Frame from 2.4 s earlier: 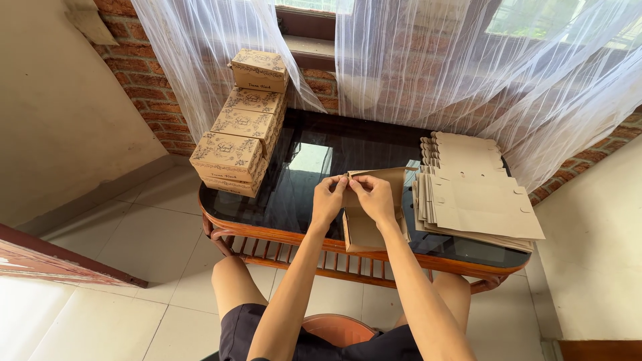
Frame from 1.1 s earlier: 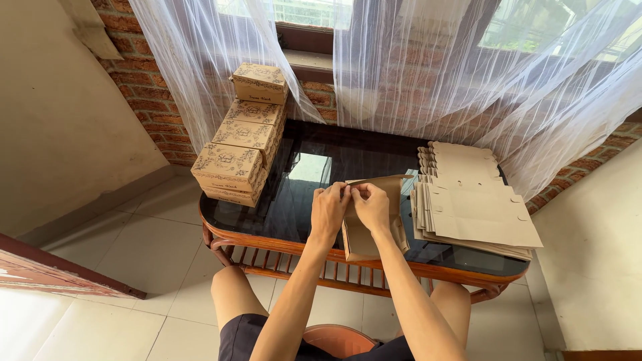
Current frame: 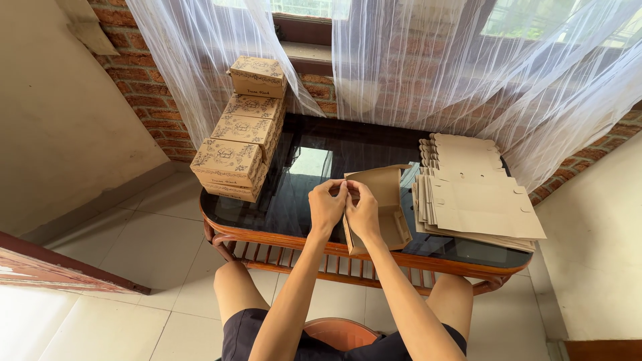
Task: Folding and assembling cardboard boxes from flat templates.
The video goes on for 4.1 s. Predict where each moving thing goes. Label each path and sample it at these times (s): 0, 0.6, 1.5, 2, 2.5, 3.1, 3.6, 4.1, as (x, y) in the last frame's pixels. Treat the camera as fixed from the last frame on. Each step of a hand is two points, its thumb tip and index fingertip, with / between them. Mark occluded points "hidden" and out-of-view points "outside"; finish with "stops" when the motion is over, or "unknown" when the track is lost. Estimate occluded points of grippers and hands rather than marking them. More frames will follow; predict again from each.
right hand: (346, 194)/(344, 182) (342, 189)/(348, 182) (388, 185)/(402, 180) (417, 180)/(417, 175) (414, 183)/(417, 168) (413, 182)/(410, 174) (405, 176)/(404, 172) (410, 179)/(406, 174)

